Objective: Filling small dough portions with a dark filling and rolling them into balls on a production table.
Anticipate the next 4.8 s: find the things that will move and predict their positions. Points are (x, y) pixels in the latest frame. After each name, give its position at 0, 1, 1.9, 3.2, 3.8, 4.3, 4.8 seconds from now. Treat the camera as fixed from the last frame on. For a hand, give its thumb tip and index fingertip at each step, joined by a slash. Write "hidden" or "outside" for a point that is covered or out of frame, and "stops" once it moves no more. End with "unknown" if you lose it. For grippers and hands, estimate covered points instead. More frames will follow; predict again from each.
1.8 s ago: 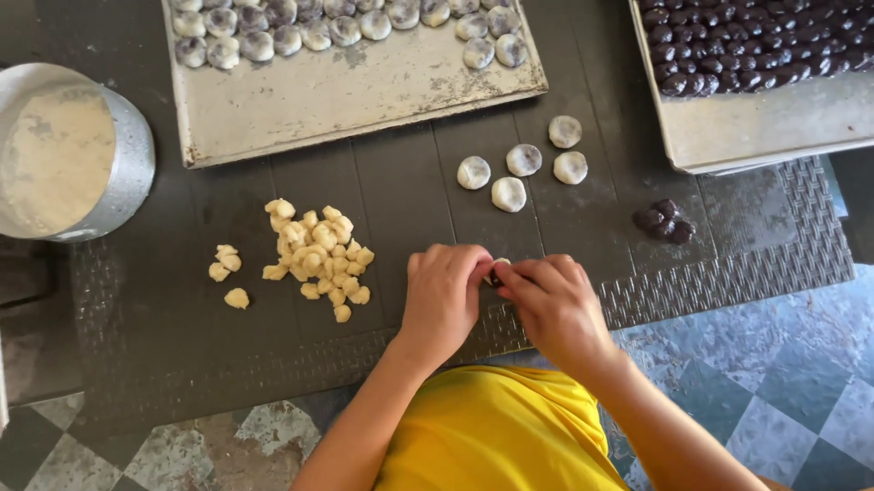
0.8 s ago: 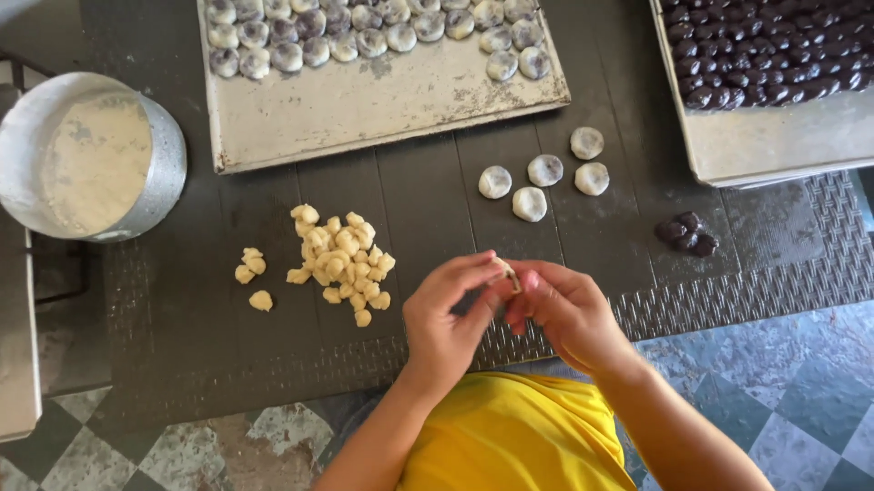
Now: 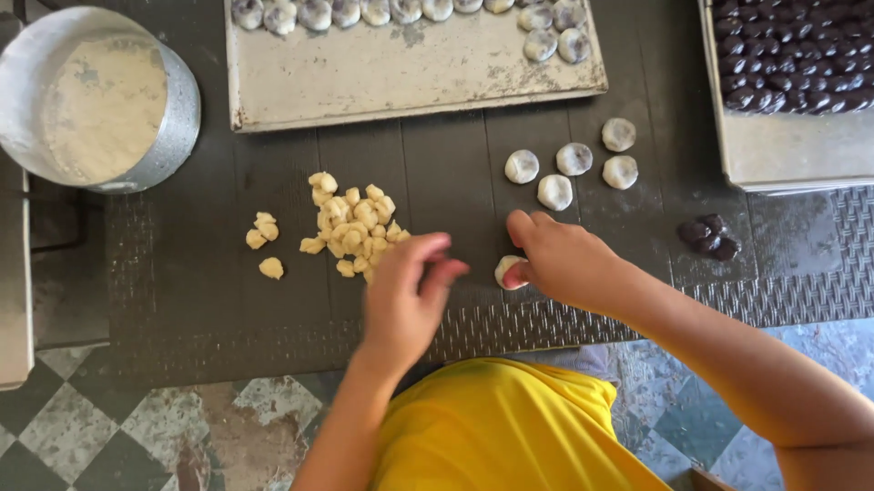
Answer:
pale dough portion: (511, 271) (469, 178) stops
pale dough portion: (270, 269) (441, 251) (526, 257) (525, 266) (516, 282) (515, 269) (505, 275)
dark filling piece: hidden hidden (709, 236) (534, 276) hidden hidden hidden
left hand: (463, 266)/(446, 239) (445, 269)/(438, 250) (538, 313)/(534, 250) (528, 276)/(525, 256) (522, 282)/(523, 272) (518, 261)/(513, 244) (424, 256)/(434, 245)
right hand: (505, 277)/(524, 243) (465, 226)/(461, 210) (713, 248)/(724, 217) (524, 286)/(531, 259) (517, 291)/(517, 269) (524, 269)/(521, 249) (502, 277)/(515, 236)

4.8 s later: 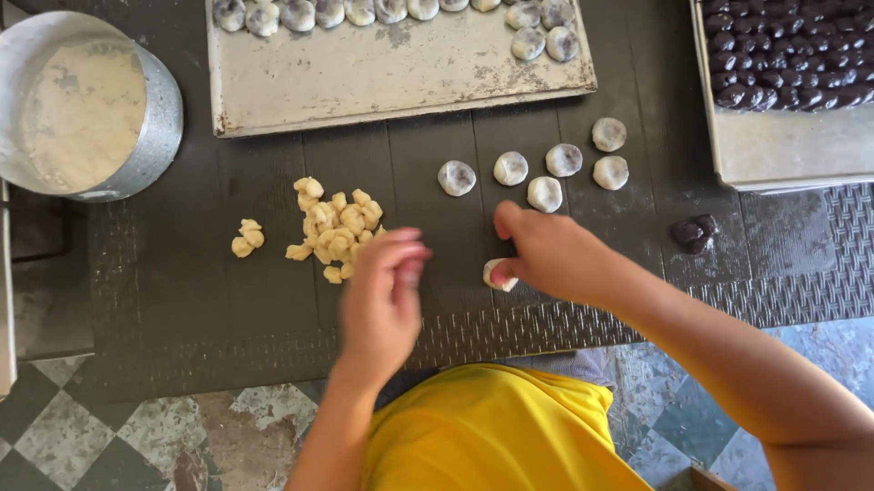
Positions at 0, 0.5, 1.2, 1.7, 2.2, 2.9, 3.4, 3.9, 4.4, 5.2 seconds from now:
pale dough portion: (498, 274) (504, 276) (591, 195) stops
pale dough portion: (242, 247) (253, 251) (493, 282) (511, 271) (530, 277) (535, 249) (532, 275) (531, 274) (528, 274) (549, 261)
pale dough portion: (251, 233) (258, 236) (366, 236) (455, 237) stops
dark filling piece: hidden hidden hidden hidden hidden hidden hidden (760, 240) (529, 279) hidden
left hand: (412, 260)/(421, 248) (273, 245)/(243, 226) (499, 287)/(495, 261) (512, 283)/(515, 268) (451, 247)/(468, 229) (512, 267)/(521, 239) (538, 316)/(529, 258) (540, 325)/(544, 283) (524, 274)/(521, 271) (568, 282)/(555, 249)
right hand: (494, 278)/(507, 236) (492, 283)/(501, 259) (505, 278)/(501, 260) (520, 271)/(516, 253) (531, 288)/(524, 275) (529, 255)/(540, 239) (537, 295)/(540, 255) (761, 249)/(765, 224) (546, 298)/(533, 291) (547, 260)/(542, 255)

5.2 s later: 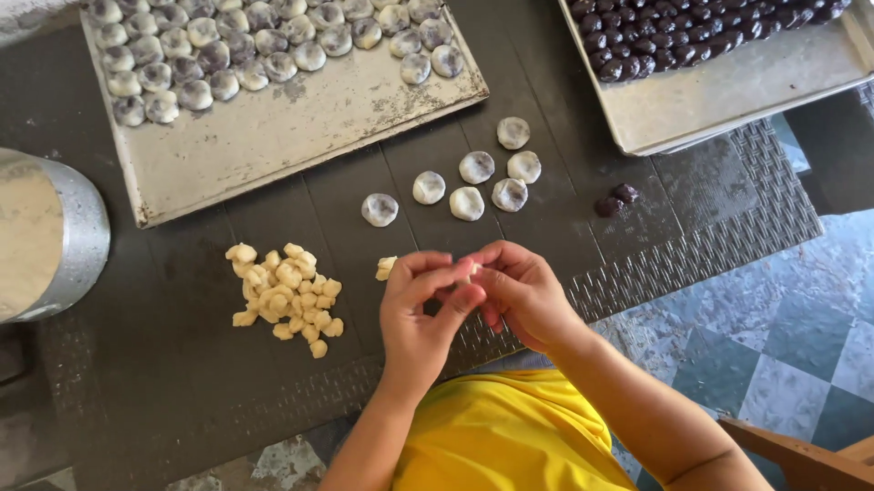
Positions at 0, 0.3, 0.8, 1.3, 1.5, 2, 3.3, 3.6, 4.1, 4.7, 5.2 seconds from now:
pale dough portion: (472, 271) (460, 279) (460, 279) (463, 286) (478, 276) (552, 173) stops
pale dough portion: (386, 267) (386, 267) (386, 267) (401, 273) (410, 289) (443, 281) (452, 288) (450, 289) (447, 302) (452, 285) (443, 298)
dark filling piece: (624, 194) (624, 194) (624, 194) (624, 194) (624, 194) (624, 194) (655, 214) (447, 286) (447, 288) (446, 290) hidden
left hand: (483, 291)/(466, 262) (468, 289)/(466, 284) (426, 275)/(433, 259) (393, 283)/(399, 263) (420, 306)/(406, 277) (429, 293)/(425, 271) (446, 312)/(442, 285) (443, 283)/(438, 286) (436, 306)/(434, 289) (443, 293)/(432, 282) (432, 304)/(433, 296)
right hand: (474, 270)/(471, 266) (469, 282)/(462, 267) (451, 283)/(453, 240) (457, 293)/(452, 267) (467, 281)/(465, 273) (445, 287)/(433, 275) (645, 223)/(649, 205) (451, 307)/(442, 295) (444, 317)/(441, 293) (455, 305)/(448, 280) (441, 296)/(443, 279)

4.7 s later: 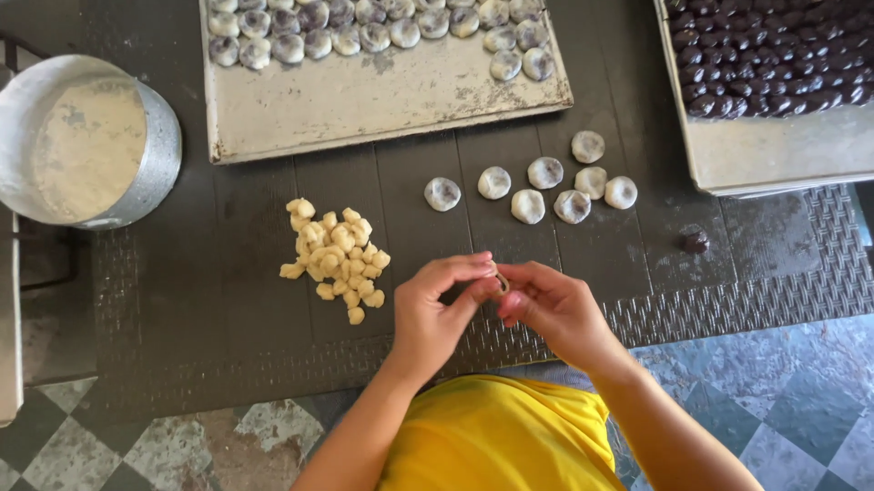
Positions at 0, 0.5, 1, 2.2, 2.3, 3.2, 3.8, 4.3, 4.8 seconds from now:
pale dough portion: (501, 281) (487, 292) (488, 292) (510, 146) stops
pale dough portion: hidden hidden hidden (514, 268) (496, 270) (491, 278) (485, 276) (498, 290) (489, 291)
dark filling piece: (695, 243) (695, 243) (695, 243) (695, 243) (695, 243) (674, 246) (498, 278) (487, 296) hidden
left hand: (502, 285)/(494, 271) (479, 295)/(484, 287) (379, 275)/(379, 265) (433, 262)/(442, 241) (453, 274)/(462, 246) (491, 284)/(484, 263) (492, 297)/(485, 274) (481, 310)/(476, 276) (486, 294)/(487, 284)
right hand: (505, 300)/(500, 275) (490, 289)/(496, 272) (480, 297)/(476, 261) (508, 279)/(517, 246) (498, 276)/(498, 261) (666, 255)/(674, 233) (490, 287)/(496, 251) (497, 296)/(496, 275) (489, 296)/(489, 280)

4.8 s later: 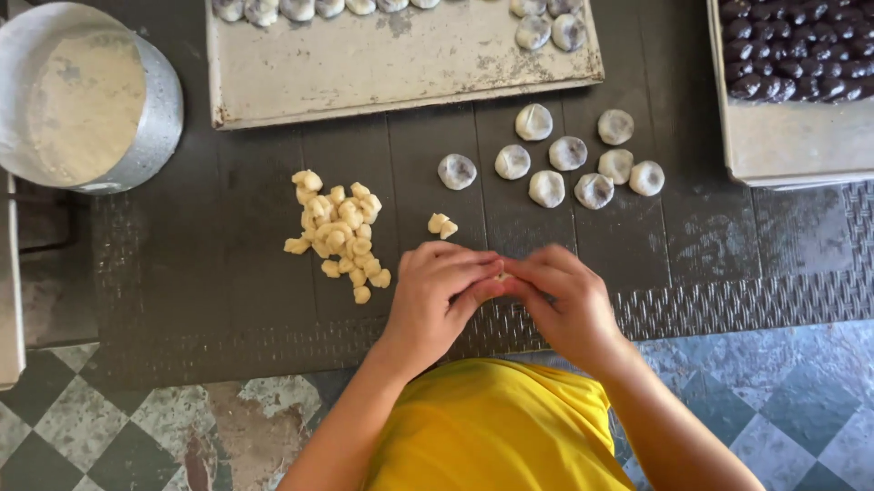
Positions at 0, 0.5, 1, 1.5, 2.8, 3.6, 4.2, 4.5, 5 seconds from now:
pale dough portion: (501, 276) (494, 270) (495, 277) (406, 158) stops
pale dough portion: (442, 225) (442, 225) (443, 243) (398, 251) (513, 266) (510, 266) (512, 272) (511, 262) (503, 269)
dark filling piece: hidden hidden hidden hidden hidden (547, 252) (524, 265) (511, 271) hidden
left hand: (504, 280)/(504, 270) (472, 263)/(487, 242) (440, 253)/(447, 226) (397, 264)/(394, 235) (515, 317)/(511, 268) (507, 264)/(501, 259) (507, 279)/(514, 259) (500, 282)/(500, 244) (503, 276)/(503, 265)
right hand: (504, 282)/(505, 265) (495, 261)/(502, 235) (490, 303)/(491, 271) (421, 242)/(411, 229) (751, 105)/(773, 60) (540, 266)/(559, 232) (512, 276)/(509, 264) (520, 273)/(522, 253) (509, 273)/(502, 258)

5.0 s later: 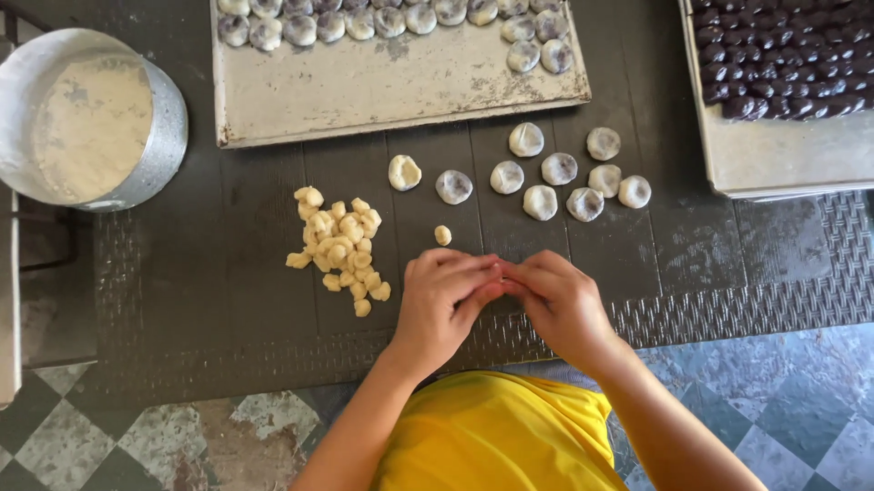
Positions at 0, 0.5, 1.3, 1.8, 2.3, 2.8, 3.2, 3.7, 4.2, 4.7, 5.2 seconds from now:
pale dough portion: (501, 278) (494, 279) (489, 214) stops
pale dough portion: (442, 235) (442, 235) (452, 259) (511, 278) (510, 276) (510, 277) (508, 279) (520, 284) (500, 285) stops
dark filling piece: hidden hidden hidden hidden (745, 107) (576, 253) (517, 275) (521, 286) hidden hidden hidden
left hand: (502, 284)/(502, 272) (470, 272)/(491, 237) (452, 270)/(445, 236) (522, 329)/(511, 269) (521, 330)/(520, 279) (508, 276)/(504, 271) (508, 298)/(503, 281) (508, 304)/(500, 255) (504, 298)/(500, 290) (480, 292)/(494, 269) (371, 303)/(391, 289)
right hand: (507, 281)/(501, 267) (485, 270)/(497, 244) (473, 247)/(479, 238) (520, 313)/(512, 269) (740, 118)/(753, 102) (571, 266)/(581, 245) (514, 285)/(518, 249) (523, 288)/(527, 271) (504, 293)/(504, 283) (497, 283)/(499, 257) (499, 292)/(489, 266)

